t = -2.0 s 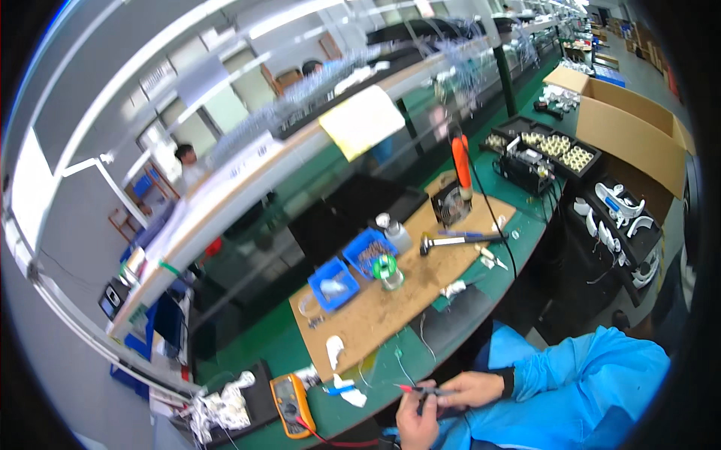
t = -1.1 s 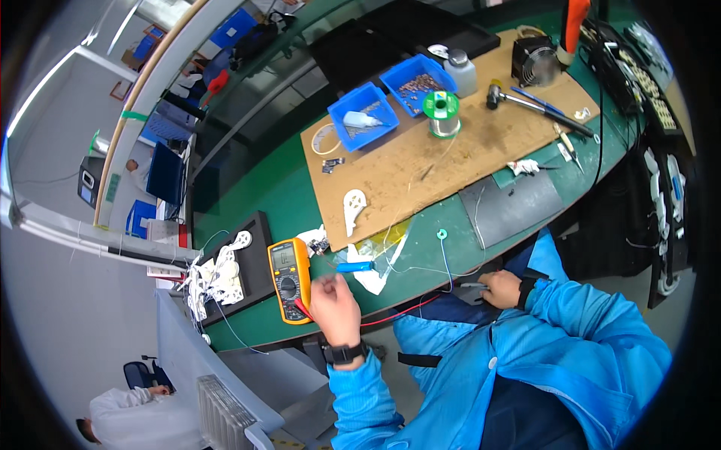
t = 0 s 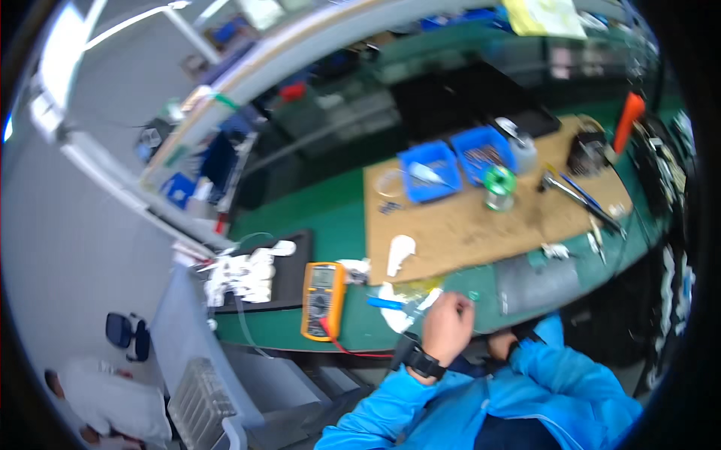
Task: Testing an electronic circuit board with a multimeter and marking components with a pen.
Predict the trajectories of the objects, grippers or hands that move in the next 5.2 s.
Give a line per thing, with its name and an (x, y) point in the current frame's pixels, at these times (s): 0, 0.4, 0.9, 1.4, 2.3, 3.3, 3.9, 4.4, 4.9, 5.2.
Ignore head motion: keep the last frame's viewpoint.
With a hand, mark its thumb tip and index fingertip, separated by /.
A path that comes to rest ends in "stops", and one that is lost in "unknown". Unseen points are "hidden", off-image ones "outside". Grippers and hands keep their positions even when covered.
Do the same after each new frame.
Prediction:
red and black multimeter probes: hidden hidden hidden hidden hidden (452, 355) (279, 349) (284, 281) stops
small round green circuit board with cable: (473, 296) (411, 348) (381, 384) (347, 386) (353, 397) (344, 406) (299, 418) (284, 409) (418, 367) (454, 354)
left hand: (457, 306)/(452, 307) (420, 351)/(420, 344) (399, 381)/(398, 375) (373, 386)/(372, 384) (371, 400)/(371, 398) (367, 391)/(390, 396) (318, 405)/(345, 399) (321, 407)/(333, 399) (418, 383)/(427, 389) (427, 371)/(431, 370)
right hand: (478, 360)/(469, 359) (488, 337)/(489, 332) (488, 318)/(490, 313) (478, 313)/(482, 309) (464, 310)/(469, 308) (450, 385)/(460, 390) (268, 375)/(293, 378) (300, 352)/(300, 344) (419, 379)/(411, 367) (446, 371)/(440, 356)

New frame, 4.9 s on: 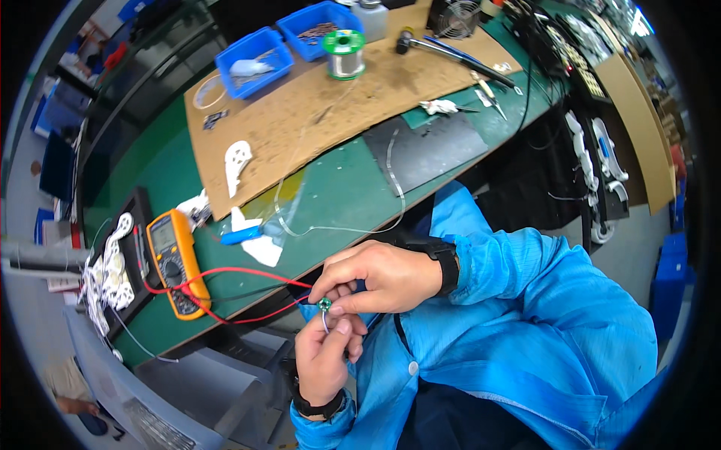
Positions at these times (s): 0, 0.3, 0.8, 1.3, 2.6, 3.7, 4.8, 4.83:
small round green circuit board with cable: (324, 304) (357, 280) (359, 279) (359, 281) (363, 292) (364, 283) (362, 289) (361, 290)
left hand: (340, 318)/(355, 321) (343, 299)/(349, 295) (352, 299)/(350, 297) (347, 300)/(349, 298) (357, 302)/(343, 290) (360, 297)/(349, 284) (350, 302)/(346, 292) (350, 301)/(346, 292)
right hand: (338, 315)/(319, 301) (369, 291)/(351, 273) (374, 287)/(353, 272) (372, 291)/(354, 276) (376, 298)/(359, 282) (380, 292)/(359, 273) (375, 296)/(361, 278) (376, 296)/(362, 278)

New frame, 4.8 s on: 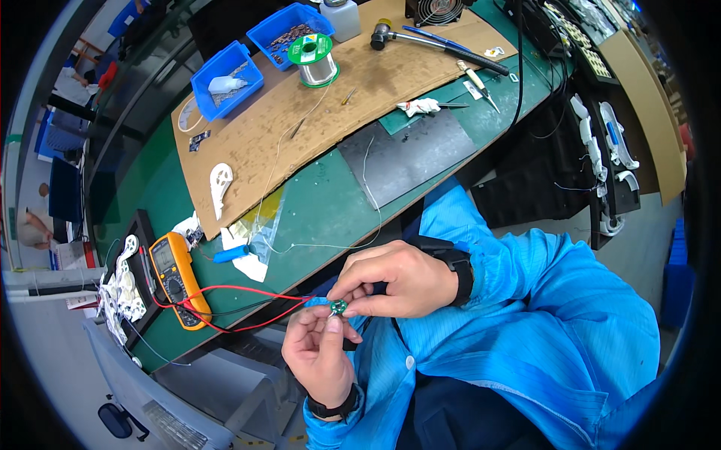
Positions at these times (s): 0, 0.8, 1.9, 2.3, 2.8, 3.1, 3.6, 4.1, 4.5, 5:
small round green circuit board with cable: (338, 307) (341, 304) (321, 221) (392, 91) (243, 151) (195, 178) (179, 191) stops
left hand: (328, 318)/(326, 308) (328, 319)/(328, 311) (352, 287)/(352, 282) (279, 321)/(281, 316) (282, 326)/(281, 322) (290, 315)/(296, 313) (325, 284)/(325, 278) (319, 304)/(297, 285) (189, 311)/(188, 309) (183, 293)/(179, 303)
right hand: (350, 315)/(336, 297) (352, 318)/(335, 298) (334, 259)/(323, 262) (389, 133)/(368, 131) (174, 180)/(176, 182) (212, 207)/(210, 199) (315, 287)/(331, 285) (434, 109)/(430, 108) (473, 108)/(473, 109) (471, 126)/(471, 128)

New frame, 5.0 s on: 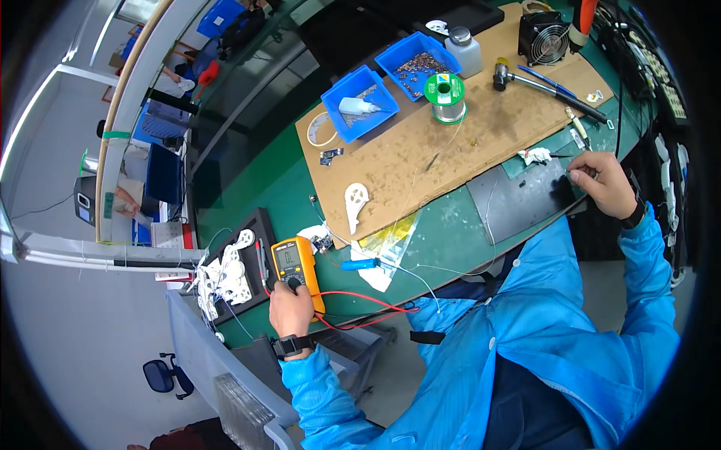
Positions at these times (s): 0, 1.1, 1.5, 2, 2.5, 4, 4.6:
blue marker pen: (545, 79) (545, 79) (547, 74) (559, 70) (491, 307) (469, 316) (470, 315)
left hand: (297, 287)/(289, 294) (425, 301)/(413, 284) (472, 313)/(471, 304) (475, 323)/(473, 316) (434, 330)/(424, 322) (429, 320)/(440, 321) (429, 322)/(437, 322)
right hand: (575, 174)/(575, 174) (571, 112)/(571, 108) (561, 82)/(566, 76) (570, 91)/(572, 83) (475, 322)/(466, 311) (459, 323)/(448, 313) (460, 325)/(448, 316)

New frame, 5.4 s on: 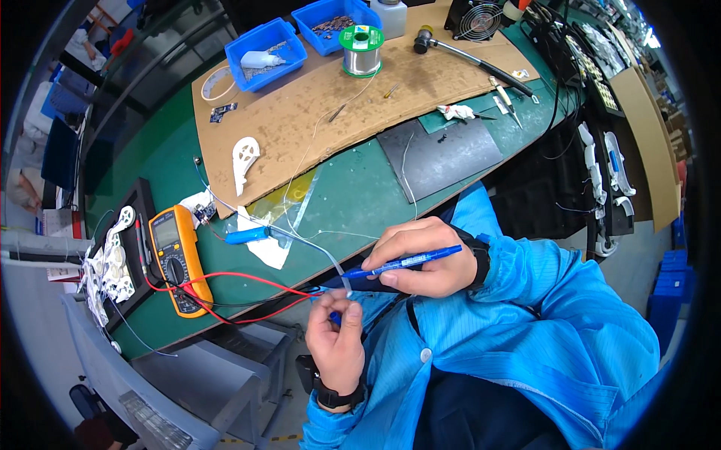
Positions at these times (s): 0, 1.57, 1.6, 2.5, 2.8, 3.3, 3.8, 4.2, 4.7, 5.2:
blue marker pen: (403, 262) (455, 117) (456, 100) (436, 59) stops
white plastic housing with round spoked end: (243, 160) (243, 160) (243, 160) (254, 159) (271, 139) (528, 154) (494, 211) (491, 209) (511, 169) (548, 172)
left hand: (352, 307)/(347, 296) (399, 264)/(373, 229) (393, 266)/(368, 234) (256, 184)/(242, 184) (282, 177)/(268, 190) (439, 219)/(438, 212) (455, 203)/(442, 187) (448, 209)/(435, 192) (451, 235)/(446, 224) (363, 248)/(355, 244)
right hand: (387, 281)/(371, 269) (458, 115)/(445, 129) (471, 84)/(455, 100) (272, 151)/(266, 142) (292, 145)/(295, 129) (524, 163)/(512, 156) (494, 207)/(491, 198) (489, 206)/(484, 177) (499, 187)/(491, 172) (545, 184)/(536, 179)

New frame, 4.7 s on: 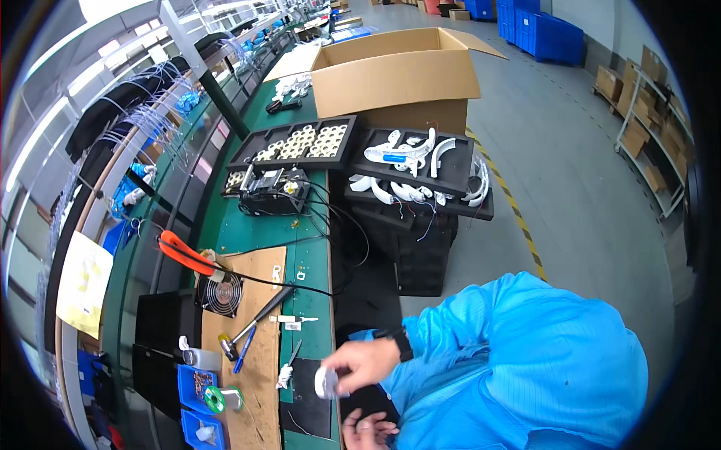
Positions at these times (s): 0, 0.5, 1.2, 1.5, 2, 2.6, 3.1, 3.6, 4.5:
white plastic housing with round spoked end: (326, 384) (363, 292) (416, 196) (444, 167) (444, 167) hidden hidden hidden hidden
left hand: (364, 421)/(360, 410) (376, 426)/(372, 427) (365, 410)/(367, 413) (366, 409)/(367, 412) (370, 416)/(372, 419) (377, 448)/outside outside outside unknown
right hand: (338, 392)/(326, 388) (374, 297)/(368, 300) (418, 202)/(418, 207) (430, 199)/(433, 208) (347, 379)/(347, 370) (354, 349)/(350, 345) (381, 376)/(387, 364) (388, 415)/(394, 401) (393, 401)/(396, 391)

